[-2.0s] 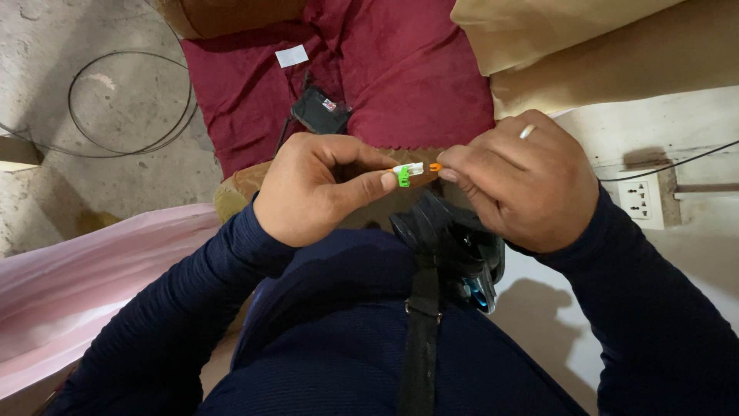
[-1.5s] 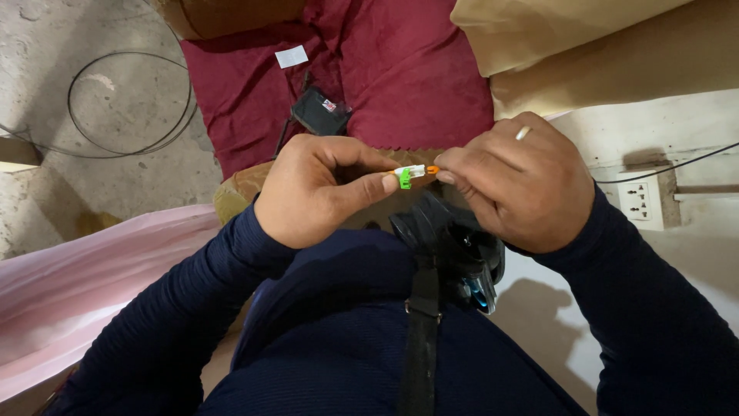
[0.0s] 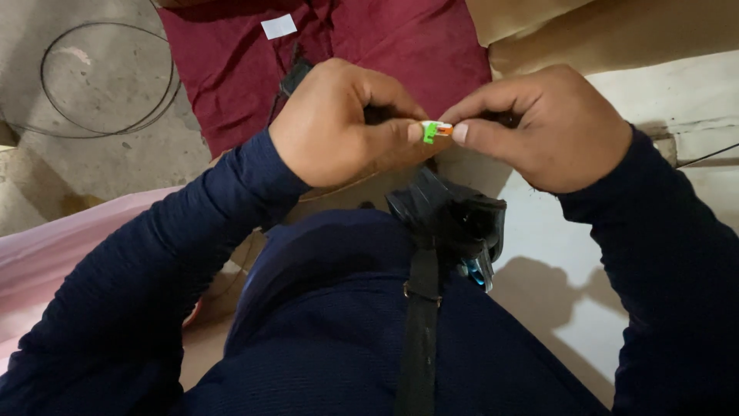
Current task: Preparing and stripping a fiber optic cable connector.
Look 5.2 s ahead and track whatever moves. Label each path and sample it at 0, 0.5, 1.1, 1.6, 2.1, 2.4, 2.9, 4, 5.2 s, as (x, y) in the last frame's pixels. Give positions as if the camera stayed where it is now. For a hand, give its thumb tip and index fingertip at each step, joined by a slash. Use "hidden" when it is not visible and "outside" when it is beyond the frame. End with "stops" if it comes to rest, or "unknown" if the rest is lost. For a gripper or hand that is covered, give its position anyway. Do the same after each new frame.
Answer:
green and white fiber connector: (428, 129) (450, 124) (537, 130) (627, 159) (694, 199) (717, 210) outside outside outside
black fiber cable with orange end clip: (446, 132) (465, 124) (553, 133) (638, 166) (706, 207) (724, 222) outside outside outside
left hand: (419, 131)/(421, 126) (437, 125)/(441, 121) (523, 129)/(524, 117) (620, 156)/(617, 153) (690, 194)/(684, 191) (712, 205)/(710, 200) outside outside outside
right hand: (459, 133)/(446, 126) (476, 125)/(469, 123) (561, 135)/(553, 128) (656, 172)/(643, 170) outside/(723, 192) outside outside outside outside

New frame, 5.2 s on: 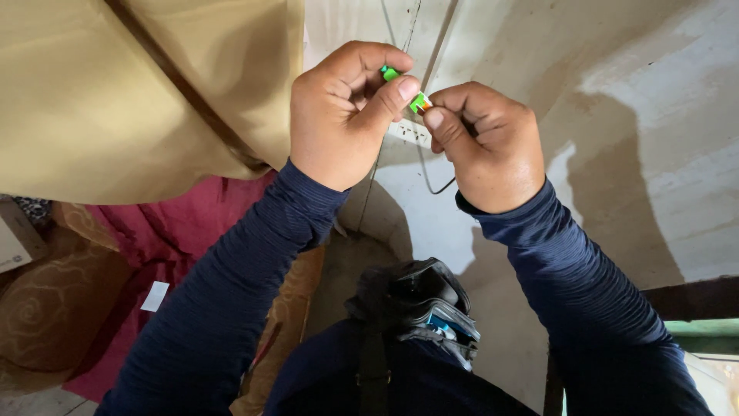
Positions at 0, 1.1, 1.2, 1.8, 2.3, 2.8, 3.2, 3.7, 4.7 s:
green and white fiber connector: (416, 99) (409, 106) (409, 108) (399, 130) (399, 151) (399, 151) (396, 157) (391, 179) (329, 208)
black fiber cable with orange end clip: (426, 109) (421, 117) (421, 119) (417, 139) (414, 150) (416, 154) (410, 157) (411, 174) (407, 208)
left hand: (413, 82)/(408, 65) (407, 89)/(405, 74) (407, 91)/(405, 76) (403, 131)/(400, 112) (392, 150)/(390, 144) (391, 153)/(394, 145) (391, 157)/(386, 151) (381, 182)/(376, 181) (315, 209)/(322, 213)
right hand: (431, 112)/(429, 117) (431, 124)/(425, 130) (429, 125)/(425, 130) (422, 140)/(428, 138) (420, 153)/(424, 152) (430, 160)/(425, 146) (415, 163)/(420, 157) (437, 160)/(437, 161) (416, 219)/(407, 207)

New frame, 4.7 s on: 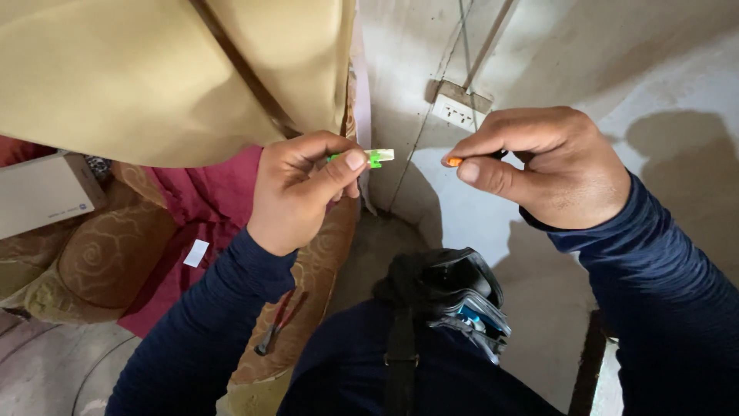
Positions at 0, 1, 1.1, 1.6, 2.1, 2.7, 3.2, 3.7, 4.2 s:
green and white fiber connector: (372, 157) (388, 160) (388, 161) (388, 164) (390, 166) (392, 163) (402, 160) (408, 142) (414, 130)
black fiber cable with orange end clip: (454, 162) (431, 159) (431, 160) (425, 161) (423, 163) (420, 160) (422, 158) (426, 143) (429, 132)
left hand: (358, 156)/(364, 162) (373, 161)/(379, 168) (373, 161)/(379, 168) (374, 163)/(378, 171) (376, 165)/(381, 170) (381, 163)/(383, 169) (391, 160)/(393, 166) (400, 139)/(398, 149) (405, 127)/(401, 136)
right hand: (463, 173)/(454, 161) (444, 168)/(445, 157) (445, 169)/(443, 156) (442, 167)/(443, 158) (440, 173)/(439, 162) (432, 165)/(436, 158) (437, 167)/(435, 155) (445, 149)/(440, 140) (440, 137)/(438, 123)

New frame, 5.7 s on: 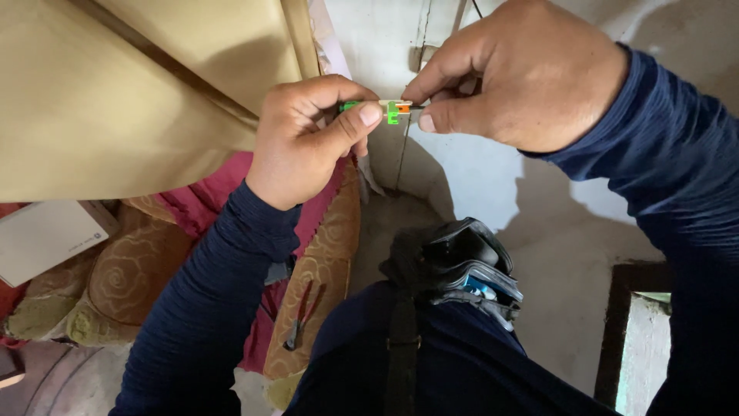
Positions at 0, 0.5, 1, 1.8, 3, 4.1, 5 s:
green and white fiber connector: (387, 110) (382, 110) (375, 110) (407, 11) (398, 51) (315, 19) (320, 35)
black fiber cable with orange end clip: (404, 110) (401, 112) (393, 110) (417, 15) (422, 45) (387, 28) (377, 35)
left hand: (375, 110)/(378, 119) (372, 108)/(377, 116) (363, 107)/(369, 115) (397, 25)/outside (381, 51)/(400, 22) (347, 48)/outside (328, 46)/(325, 8)
right hand: (423, 123)/(419, 98) (421, 127)/(418, 103) (418, 123)/(416, 102) (438, 39)/(443, 17) (437, 49)/(467, 49) (403, 23)/(431, 15) (389, 24)/(427, 31)

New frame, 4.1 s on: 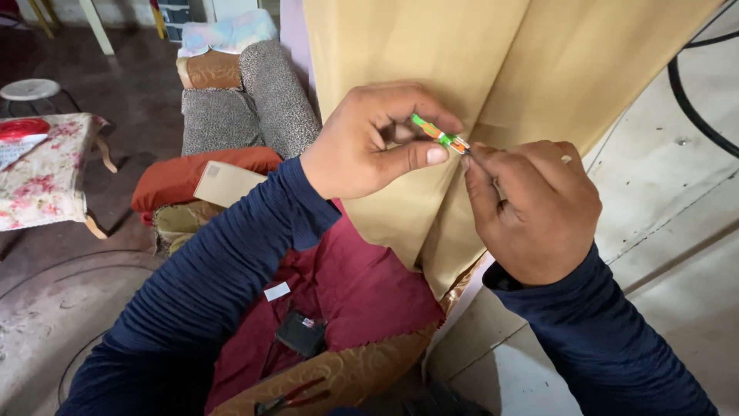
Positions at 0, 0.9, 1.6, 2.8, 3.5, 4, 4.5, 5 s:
green and white fiber connector: (439, 134) (437, 147) (435, 166) (363, 217) (392, 246) (396, 252) stops
black fiber cable with orange end clip: (460, 148) (457, 157) (446, 169) (475, 238) (439, 252) (424, 246) (420, 244) (418, 248)
left hand: (441, 153)/(451, 128) (436, 154)/(447, 140) (428, 160)/(416, 171) (351, 212)/(355, 229) (377, 240)/(384, 253) (380, 246)/(388, 257) stops
right hand: (468, 157)/(477, 152) (466, 162)/(476, 168) (458, 173)/(461, 171) (481, 241)/(482, 238) (444, 258)/(444, 244) (440, 260)/(431, 241) (436, 255)/(425, 234) (431, 259)/(424, 240)

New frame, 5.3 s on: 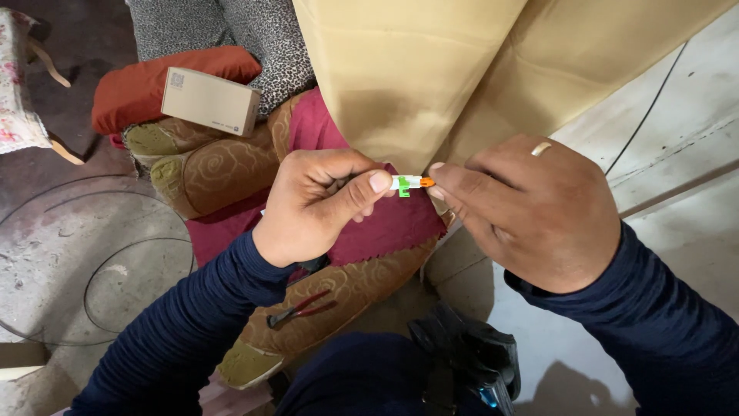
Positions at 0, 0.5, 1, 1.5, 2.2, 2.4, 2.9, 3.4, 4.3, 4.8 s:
green and white fiber connector: (402, 184) (411, 184) (416, 188) (421, 183) (422, 170) (431, 173) (435, 175) (438, 173) stops
black fiber cable with orange end clip: (427, 181) (432, 182) (431, 188) (436, 184) (447, 175) (448, 176) (450, 176) (454, 174) (462, 181) (454, 181)
left hand: (380, 179)/(390, 187) (394, 182)/(391, 192) (402, 184)/(396, 191) (408, 179)/(408, 186) (427, 182)/(427, 159) (416, 171)/(431, 162) (424, 170)/(434, 163) (426, 165)/(438, 163) (432, 170)/(441, 167) (430, 171)/(439, 168)
right hand: (445, 199)/(438, 173) (440, 195)/(444, 180) (449, 192)/(440, 178) (446, 187)/(440, 179) (458, 179)/(452, 170) (458, 179)/(454, 173) (460, 178)/(452, 177) (466, 176)/(455, 172) (469, 185)/(458, 178) (465, 184)/(456, 177)

